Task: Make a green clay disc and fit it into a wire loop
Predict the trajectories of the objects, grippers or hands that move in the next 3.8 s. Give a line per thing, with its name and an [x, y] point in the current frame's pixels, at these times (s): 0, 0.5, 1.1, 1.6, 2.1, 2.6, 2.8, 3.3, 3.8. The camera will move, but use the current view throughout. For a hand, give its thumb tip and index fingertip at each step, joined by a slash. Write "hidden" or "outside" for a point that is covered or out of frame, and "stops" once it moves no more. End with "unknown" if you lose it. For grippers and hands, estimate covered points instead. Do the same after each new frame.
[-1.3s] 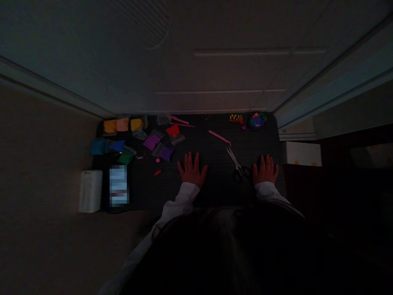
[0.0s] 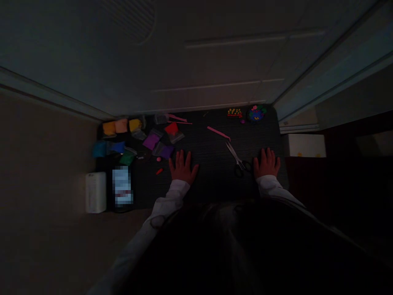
left hand: [198, 165]/[190, 153] [210, 154]/[202, 140] [212, 150]/[204, 137] [213, 152]/[205, 139] [225, 159]/[218, 145] unknown

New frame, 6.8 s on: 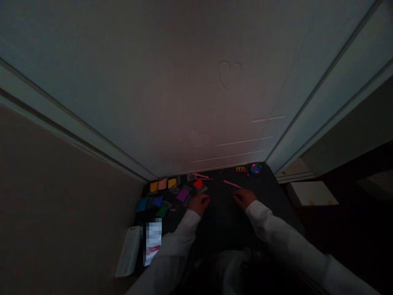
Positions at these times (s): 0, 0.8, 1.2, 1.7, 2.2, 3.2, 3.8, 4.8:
thin black clay rope: [221, 193] [224, 159] [221, 161] [217, 172] [219, 179] [217, 188] [217, 184] [216, 184]
left hand: [209, 199]/[209, 198] [210, 199]/[210, 184] [205, 196]/[204, 185] [201, 189]/[206, 185] [205, 193]/[208, 186] [210, 191]/[212, 200] [220, 199]/[220, 189] [207, 189]/[210, 187]
right hand: [234, 196]/[233, 194] [246, 185]/[241, 178] [244, 183]/[239, 176] [236, 188]/[231, 179] [232, 188]/[227, 183] [227, 193]/[220, 188] [227, 185]/[222, 181] [226, 198]/[222, 192]

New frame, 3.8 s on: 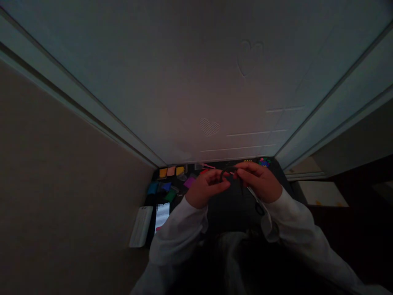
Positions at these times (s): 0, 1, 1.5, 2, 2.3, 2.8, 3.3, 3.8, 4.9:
thin black clay rope: [228, 170] [225, 172] [225, 175] [223, 196] [220, 192] [221, 204] [226, 238] [219, 200] [220, 183]
left hand: [230, 184]/[230, 176] [217, 175]/[219, 174] [218, 179]/[218, 179] [217, 193]/[219, 193] [215, 192]/[217, 191] [216, 208]/[217, 206] [219, 254]/[220, 241] [215, 211]/[214, 205] [214, 193]/[213, 185]
right hand: [237, 172]/[232, 169] [235, 185]/[231, 180] [233, 188]/[232, 186] [228, 200]/[227, 199] [225, 197]/[223, 196] [225, 212]/[225, 208] [232, 244]/[232, 235] [224, 209]/[224, 203] [225, 195]/[224, 192]

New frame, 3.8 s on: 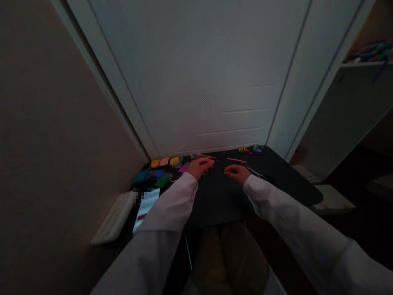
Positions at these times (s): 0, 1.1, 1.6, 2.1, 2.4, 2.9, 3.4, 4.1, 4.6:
thin black clay rope: [219, 160] [218, 161] [218, 161] [218, 161] [218, 161] [218, 157] [218, 169] stops
left hand: [215, 162]/[214, 164] [213, 168]/[211, 165] [212, 167]/[210, 164] [212, 168]/[211, 166] [212, 169]/[211, 167] [211, 166]/[210, 163] [214, 169]/[210, 161] [215, 170]/[214, 168] [217, 179]/[218, 175]

